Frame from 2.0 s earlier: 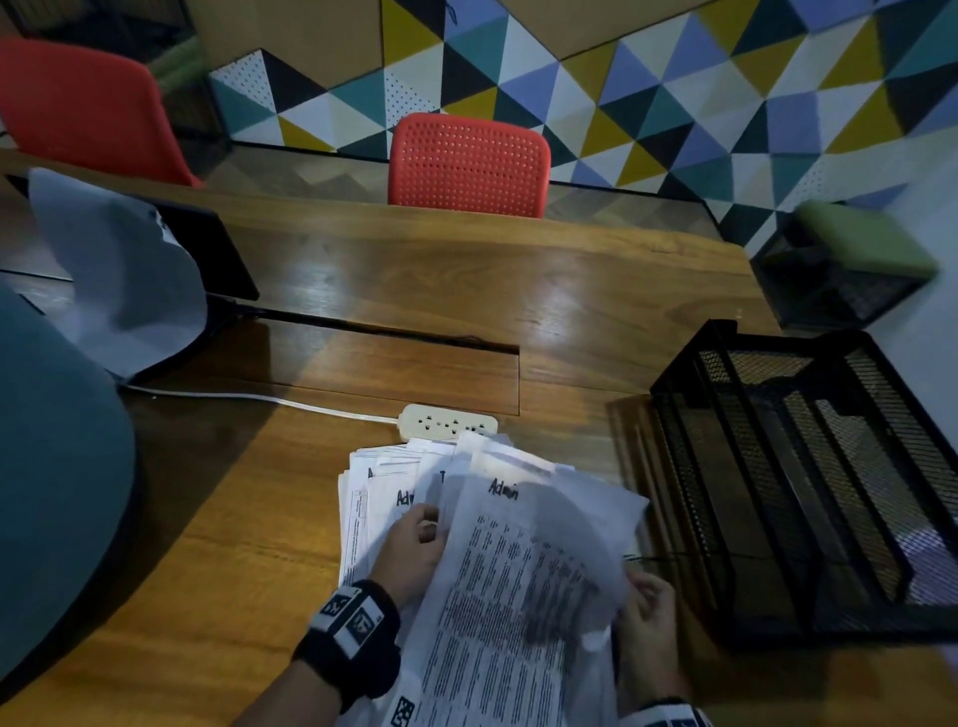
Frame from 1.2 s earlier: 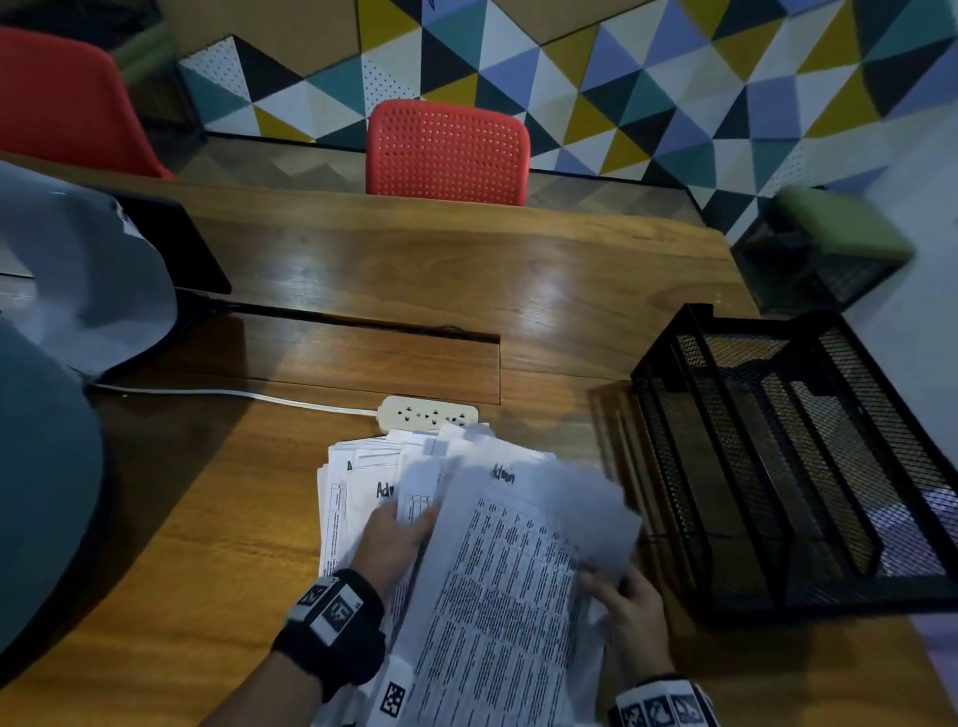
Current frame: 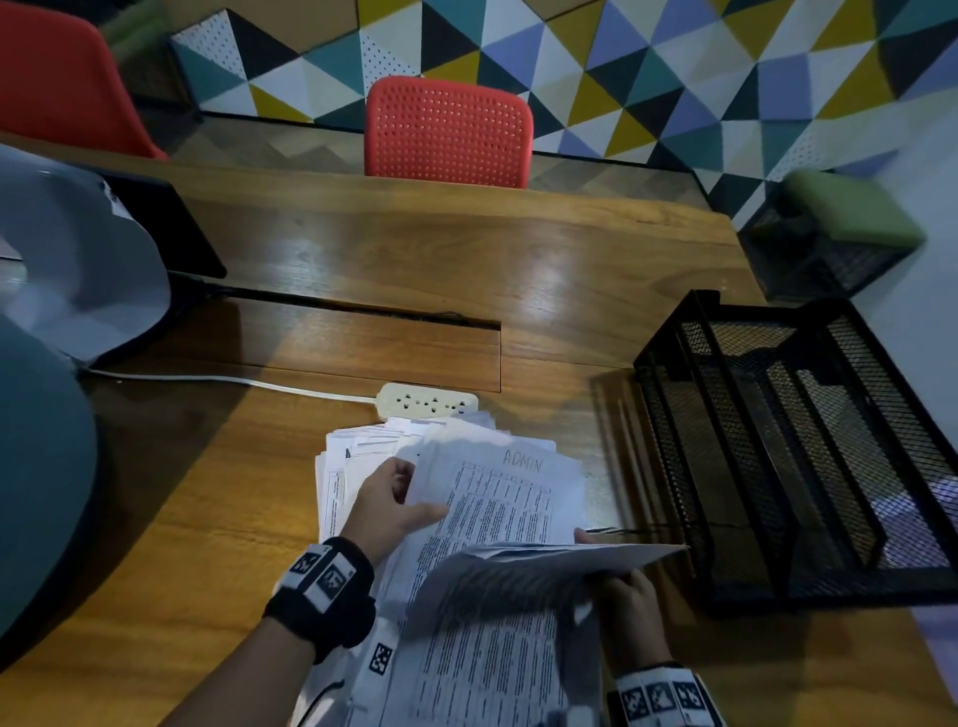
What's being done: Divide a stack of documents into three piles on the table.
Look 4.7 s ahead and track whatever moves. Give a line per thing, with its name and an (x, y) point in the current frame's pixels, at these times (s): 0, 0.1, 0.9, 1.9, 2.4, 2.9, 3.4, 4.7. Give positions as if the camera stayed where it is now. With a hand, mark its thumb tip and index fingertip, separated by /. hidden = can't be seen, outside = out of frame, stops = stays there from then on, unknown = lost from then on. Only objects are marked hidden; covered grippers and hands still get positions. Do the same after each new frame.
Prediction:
paper bundle headed Admin: (491, 622) (492, 617) (488, 608) (488, 602) (500, 598) (494, 604) (495, 614) (493, 615)
left hand: (447, 510)/(426, 482) (455, 518)/(442, 484) (478, 490)/(468, 493) (437, 438)/(440, 478) (436, 460)/(438, 477) (443, 451)/(465, 506) (457, 471)/(446, 448) (428, 439)/(460, 492)
right hand: (589, 589)/(574, 542) (589, 583)/(576, 542) (577, 544)/(584, 527) (587, 549)/(593, 559) (592, 557)/(592, 568) (567, 560)/(573, 536) (603, 548)/(576, 525) (564, 556)/(571, 551)

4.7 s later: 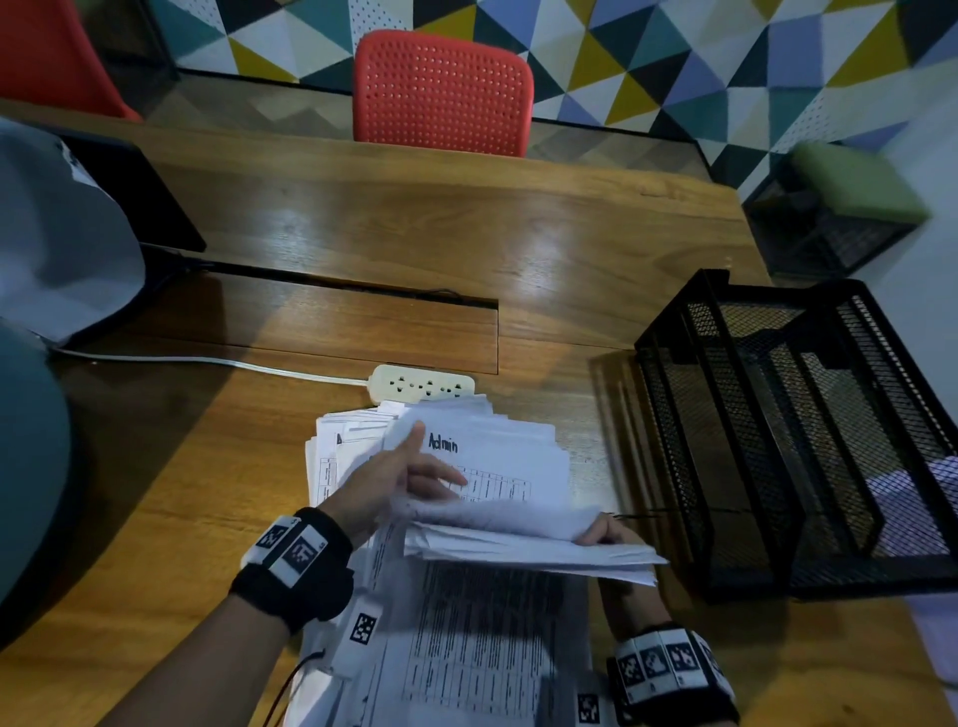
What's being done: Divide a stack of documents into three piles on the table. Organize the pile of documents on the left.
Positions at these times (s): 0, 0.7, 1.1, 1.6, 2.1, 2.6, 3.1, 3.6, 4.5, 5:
paper bundle headed Admin: (491, 607) (499, 611) (502, 606) (491, 590) (497, 588) (492, 603) (547, 542) (575, 570) (586, 537) (586, 537)
paper bundle headed Task List: hidden hidden (470, 471) (470, 471) (470, 471) (470, 471) (470, 471) (470, 471) (337, 612) (291, 657)
left hand: (423, 427)/(457, 481) (430, 446)/(424, 447) (449, 472)/(429, 482) (385, 468)/(405, 483) (432, 520)/(437, 523) (401, 529)/(313, 513) (389, 537)/(335, 509) (313, 538)/(261, 507) (342, 493)/(331, 501) (345, 471)/(336, 435)
right hand: (563, 546)/(570, 540) (594, 543)/(578, 511) (586, 552)/(579, 549) (558, 551)/(565, 514) (559, 553)/(565, 508) (557, 580)/(567, 552) (609, 524)/(611, 503) (623, 539)/(657, 495) (515, 517)/(515, 513) (497, 529)/(492, 537)

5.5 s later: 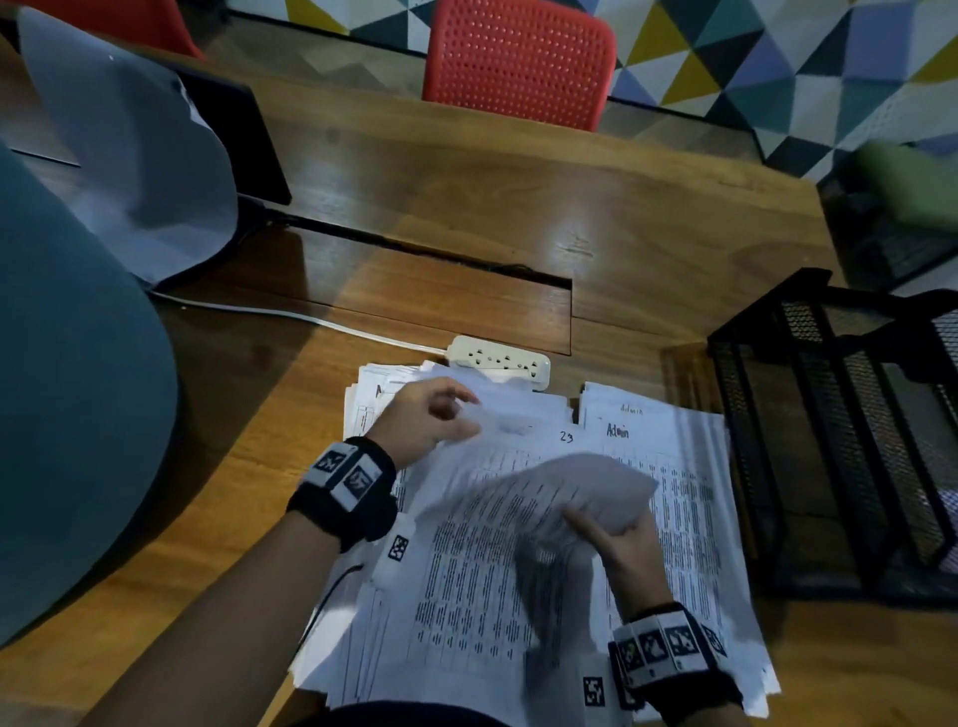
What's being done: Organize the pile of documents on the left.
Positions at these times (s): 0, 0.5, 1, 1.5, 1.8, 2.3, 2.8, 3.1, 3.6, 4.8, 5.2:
paper bundle headed Task List: (494, 562) (501, 547) (493, 557) (501, 550) (497, 551) (490, 564) (508, 564) (507, 542) (361, 429) (251, 449) (251, 449)
paper bundle headed Admin: hidden hidden hidden hidden hidden hidden (491, 453) (491, 453) (491, 453) (457, 565) (461, 565)
left hand: (475, 428)/(472, 408) (454, 424)/(447, 392) (471, 448)/(451, 451) (424, 371)/(438, 403) (448, 427)/(438, 456) (433, 394)/(425, 370) (475, 486)/(466, 490) (449, 460)/(458, 455) (306, 395)/(306, 381) (425, 407)/(416, 413) (444, 431)/(438, 449)
right hand: (564, 514)/(589, 479) (591, 508)/(591, 513) (586, 498)/(596, 477) (616, 510)/(613, 497) (607, 506)/(611, 513) (599, 505)/(586, 520) (579, 509)/(569, 513) (585, 527)/(590, 511) (564, 471)/(592, 474) (567, 507)/(579, 505) (564, 502)/(577, 473)

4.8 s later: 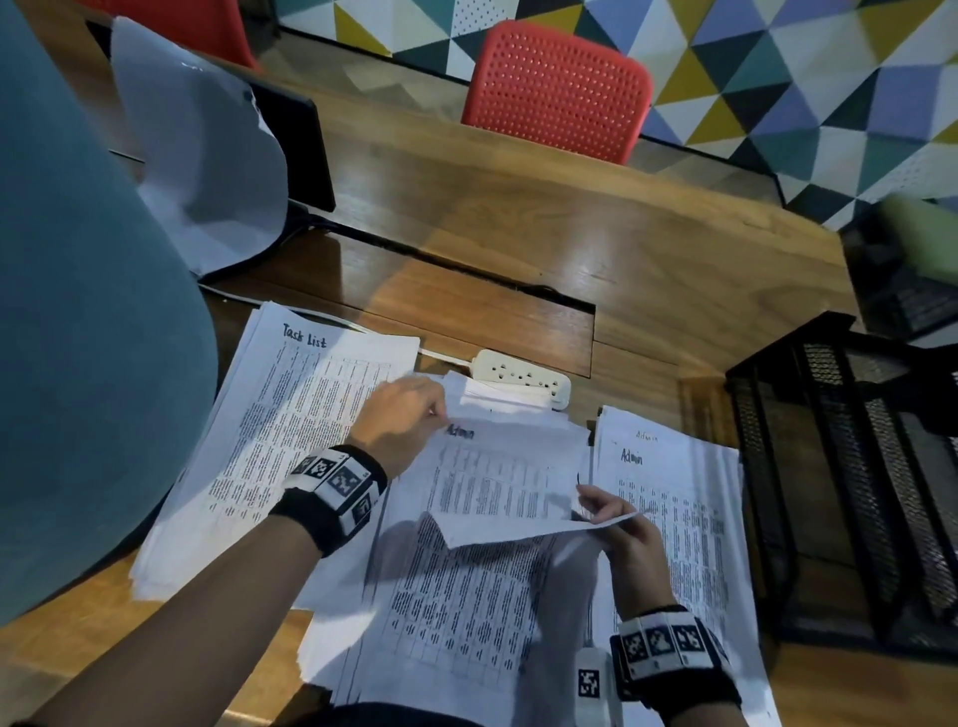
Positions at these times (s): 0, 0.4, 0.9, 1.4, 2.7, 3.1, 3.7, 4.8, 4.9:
paper bundle headed Admin: (476, 570) (484, 568) (483, 571) (489, 566) (493, 563) (502, 558) (649, 504) (700, 548) (700, 548)
paper bundle headed TASKLIST with red mark: hidden hidden hidden hidden hidden (488, 462) (488, 462) (476, 567) (479, 569)
left hand: (450, 414)/(441, 420) (474, 437)/(462, 455) (458, 434)/(449, 407) (448, 434)/(443, 423) (460, 421)/(451, 426) (441, 417)/(443, 413) (454, 452)/(445, 435) (464, 454)/(447, 454) (460, 456)/(445, 453)
right hand: (582, 525)/(594, 524) (580, 520)/(593, 493) (598, 511)/(580, 531) (581, 525)/(585, 536) (591, 530)/(594, 516) (585, 527)/(595, 512) (707, 500)/(705, 500) (566, 489)/(584, 483) (562, 485)/(585, 470)

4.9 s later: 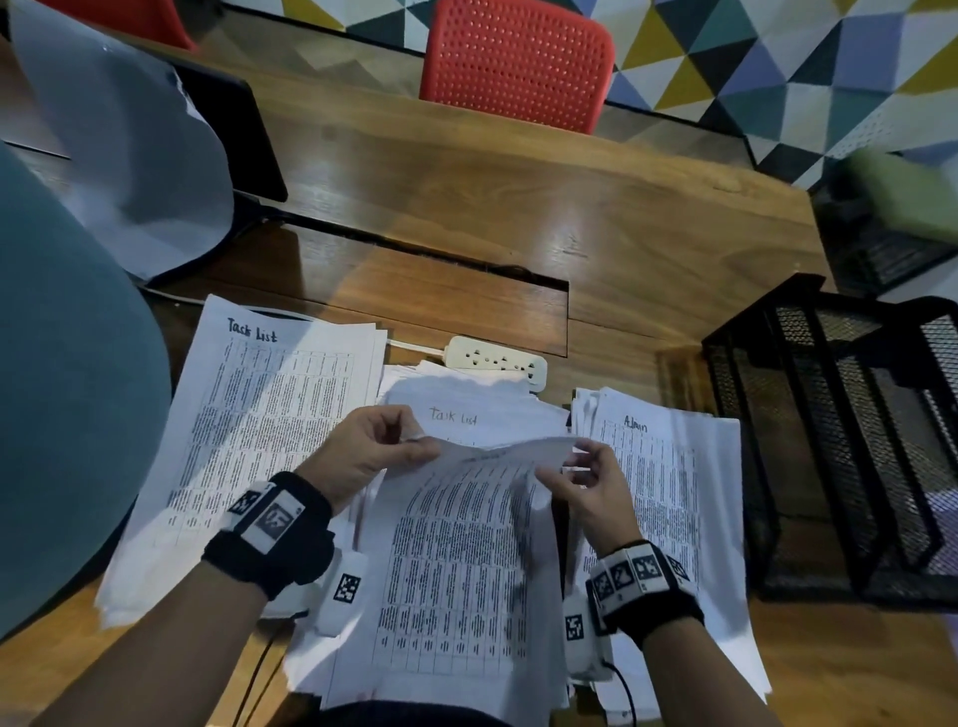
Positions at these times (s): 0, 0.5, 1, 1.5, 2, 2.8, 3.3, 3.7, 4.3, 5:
paper bundle headed TASKLIST with red mark: (461, 562) (482, 549) (482, 542) (489, 548) (485, 545) (473, 558) (467, 562) (490, 551) (482, 560) (482, 561)
left hand: (432, 451)/(416, 449) (423, 435)/(435, 444) (428, 436)/(439, 444) (433, 430)/(450, 439) (408, 424)/(425, 445) (398, 392)/(423, 389) (425, 426)/(432, 420) (420, 400)/(419, 396) (433, 436)/(415, 408) (422, 407)/(405, 388)
right hand: (541, 469)/(565, 452) (594, 463)/(580, 446) (571, 461)/(573, 466) (590, 464)/(576, 458) (600, 448)/(594, 428) (582, 490)/(567, 498) (550, 504)/(554, 460) (574, 488)/(574, 477) (570, 493)/(555, 472) (574, 493)/(559, 512)

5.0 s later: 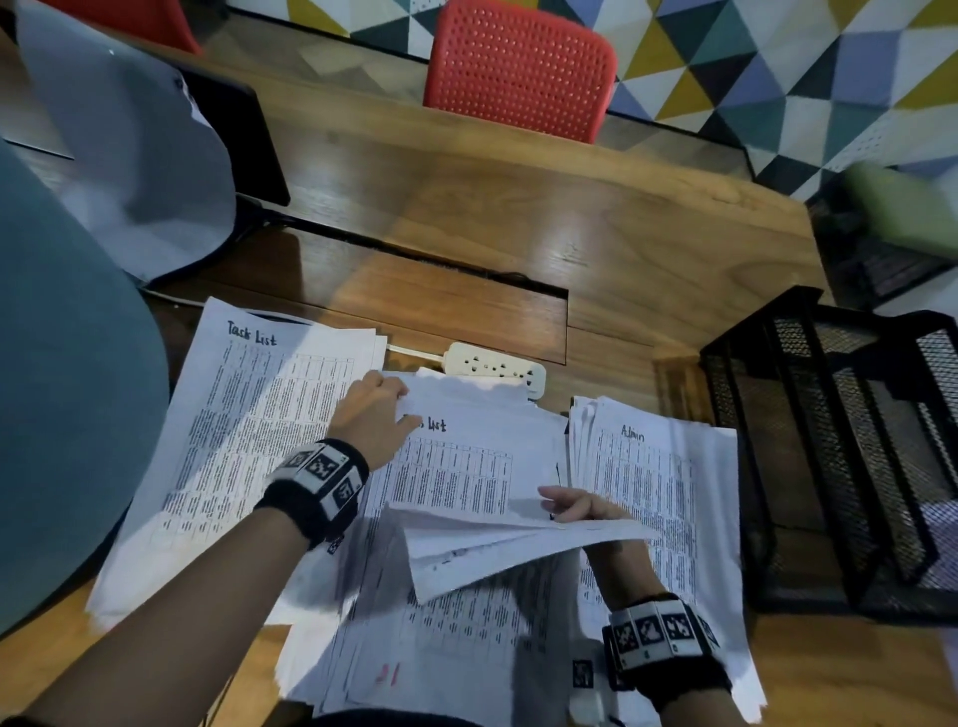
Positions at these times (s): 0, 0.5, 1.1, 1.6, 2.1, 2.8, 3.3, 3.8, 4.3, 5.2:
left hand: (420, 413)/(404, 394) (445, 455)/(447, 474) (441, 443)/(452, 444) (426, 436)/(400, 447) (441, 441)/(442, 424) (432, 415)/(409, 395) (429, 429)/(410, 396) (434, 456)/(437, 445) (399, 397)/(394, 447) (414, 394)/(410, 389)
right hand: (572, 502)/(557, 520) (567, 514)/(563, 520) (566, 514)/(579, 485) (585, 497)/(589, 486) (597, 521)/(606, 514) (582, 506)/(566, 513) (583, 512)/(564, 523) (561, 510)/(565, 517) (578, 510)/(592, 514) (555, 532)/(560, 506)

